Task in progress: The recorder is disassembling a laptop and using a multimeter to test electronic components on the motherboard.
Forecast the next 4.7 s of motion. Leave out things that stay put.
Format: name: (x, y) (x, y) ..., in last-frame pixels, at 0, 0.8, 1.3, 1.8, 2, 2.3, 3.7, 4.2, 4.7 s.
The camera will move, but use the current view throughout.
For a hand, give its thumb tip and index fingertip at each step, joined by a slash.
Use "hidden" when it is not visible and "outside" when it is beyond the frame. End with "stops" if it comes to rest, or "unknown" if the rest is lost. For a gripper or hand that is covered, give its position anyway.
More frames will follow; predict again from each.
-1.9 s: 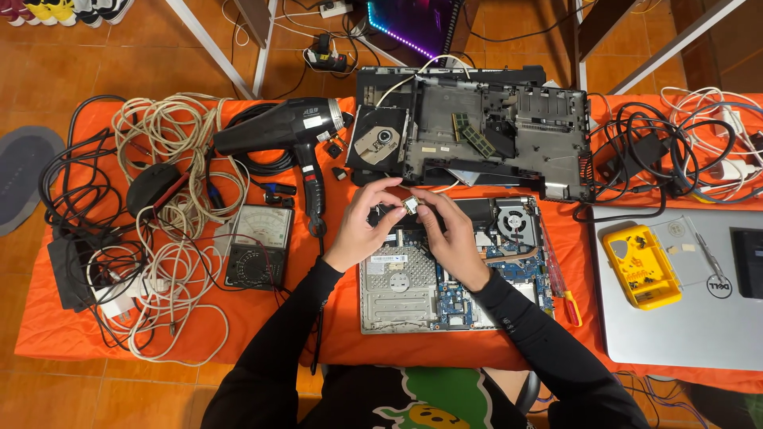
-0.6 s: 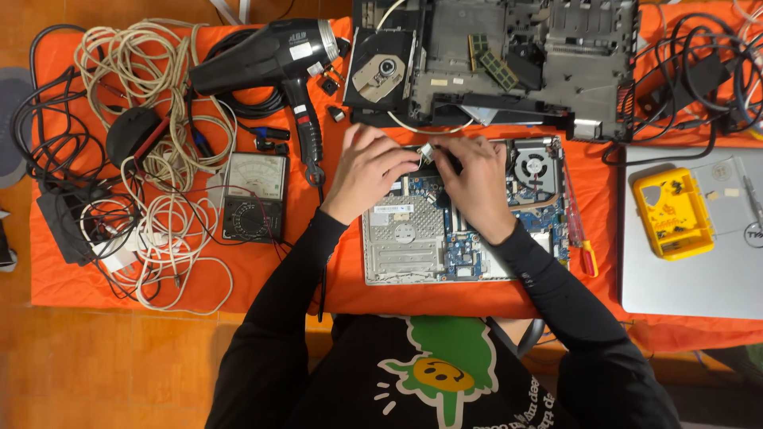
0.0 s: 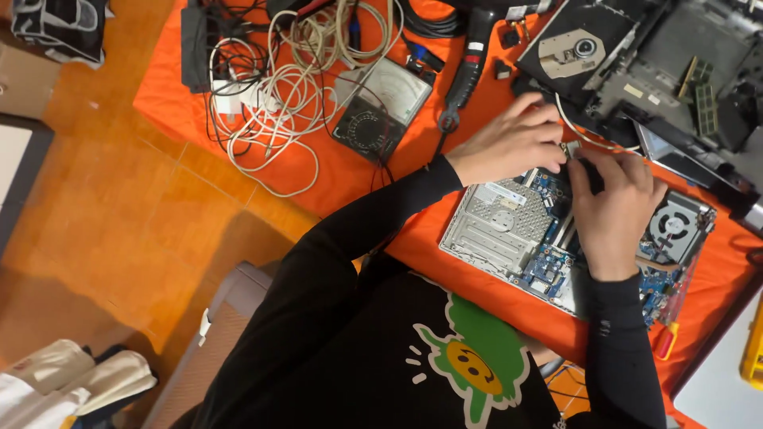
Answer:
small Wi-Fi card: (570, 149) (561, 163) stops
red multimeter probe: (314, 6) outside outside (561, 160) (584, 177) (594, 208) (587, 197) (505, 220) (500, 222)
left hand: (555, 170)/(556, 165) outside (307, 10)/(305, 1) (517, 164)/(536, 145) (561, 215)/(608, 157) (578, 209)/(618, 197) (538, 143)/(536, 140) (536, 146)/(530, 143) (535, 147)/(530, 145)
right hand: (576, 170)/(583, 161) (622, 175)/(624, 172) (608, 181)/(608, 167) (547, 183)/(585, 136) (570, 178)/(587, 163) (581, 189)/(595, 176) (560, 187)/(562, 165) (494, 230)/(495, 206) (493, 235)/(494, 214)

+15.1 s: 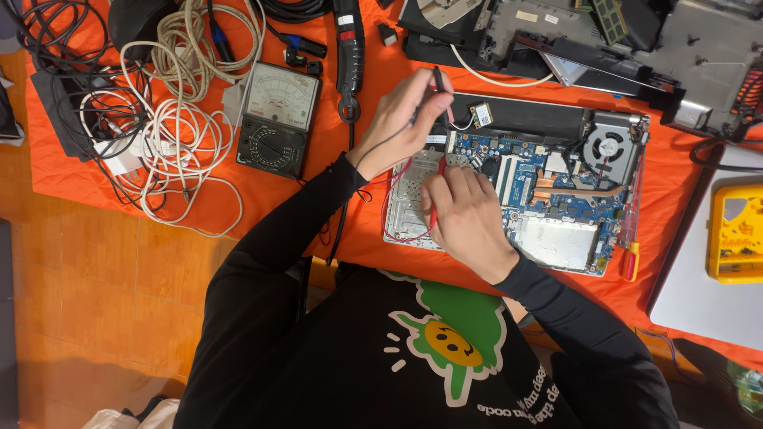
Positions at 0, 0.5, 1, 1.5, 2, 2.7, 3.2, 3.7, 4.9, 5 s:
red multimeter probe: (438, 194) (541, 146) (539, 142) (537, 136) (540, 136) (542, 133) (542, 137) (556, 130) (565, 134) (564, 134)
black multimeter probe: (441, 88) (473, 80) (479, 84) (478, 80) (476, 81) (476, 76) (470, 79) (454, 59) (463, 60) (464, 61)
left hand: (450, 100)/(447, 93) (479, 83)/(476, 76) (481, 84)/(480, 75) (481, 85)/(477, 77) (480, 82)/(477, 77) (477, 80)/(476, 72) (474, 80)/(473, 74) (457, 63)/(449, 57) (458, 68)/(455, 53) (458, 68)/(455, 54)
right hand: (429, 194)/(434, 190) (526, 129)/(521, 113) (520, 129)/(520, 108) (523, 128)/(523, 106) (526, 125)/(527, 103) (531, 125)/(529, 101) (529, 128)/(529, 105) (540, 121)/(538, 96) (547, 116)/(549, 95) (546, 116)/(547, 97)

